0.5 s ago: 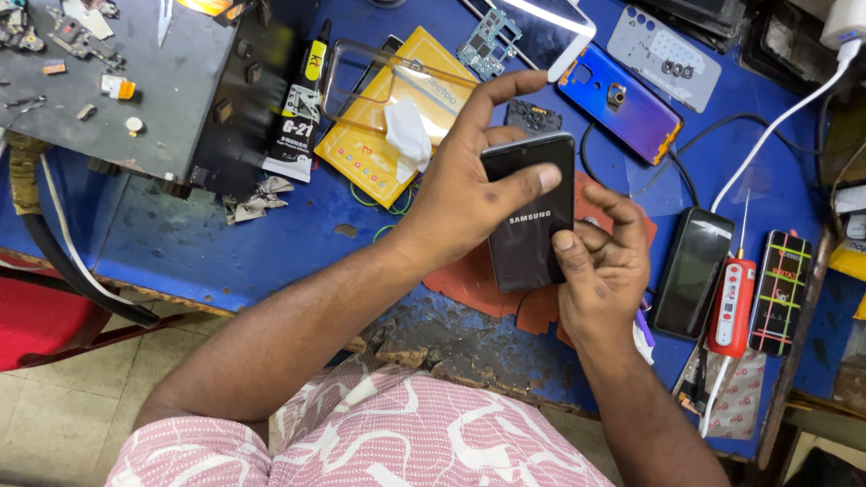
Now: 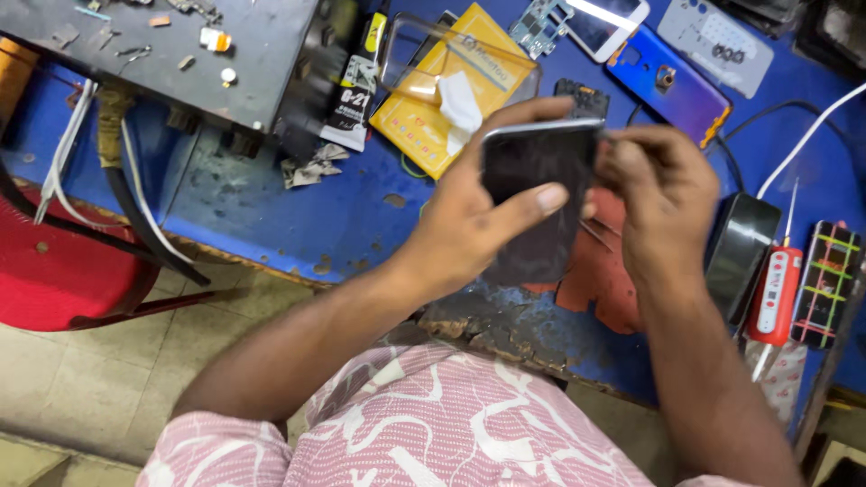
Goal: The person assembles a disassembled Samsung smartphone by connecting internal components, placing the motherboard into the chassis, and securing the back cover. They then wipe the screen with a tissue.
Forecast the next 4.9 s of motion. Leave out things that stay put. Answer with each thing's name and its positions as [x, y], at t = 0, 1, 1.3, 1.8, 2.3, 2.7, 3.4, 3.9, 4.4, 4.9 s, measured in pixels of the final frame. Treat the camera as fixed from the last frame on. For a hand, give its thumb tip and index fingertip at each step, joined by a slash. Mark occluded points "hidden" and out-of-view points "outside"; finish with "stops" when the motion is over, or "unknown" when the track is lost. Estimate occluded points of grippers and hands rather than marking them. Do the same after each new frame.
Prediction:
black Samsung smartphone: [537, 200] [484, 289] [484, 291] [484, 293] [484, 292] [484, 292] [485, 295] [487, 295] [485, 292] [493, 290]
white tissue: [459, 110] [525, 238] [529, 232] [526, 233] [525, 236] [529, 235] [527, 236] [526, 236] [523, 235] [586, 227]
left hand: [553, 197]/[552, 119] [508, 278]/[524, 226] [510, 279]/[525, 232] [512, 281]/[531, 240] [512, 279]/[532, 236] [513, 279]/[531, 239] [511, 279]/[526, 238] [510, 279]/[524, 237] [511, 277]/[526, 237] [510, 281]/[533, 233]
right hand: [611, 145]/[610, 131] [524, 254]/[526, 242] [532, 259]/[533, 237] [535, 248]/[530, 233] [539, 250]/[535, 237] [547, 249]/[541, 236] [535, 252]/[531, 238] [535, 255]/[533, 239] [542, 246]/[534, 233] [597, 235]/[594, 226]

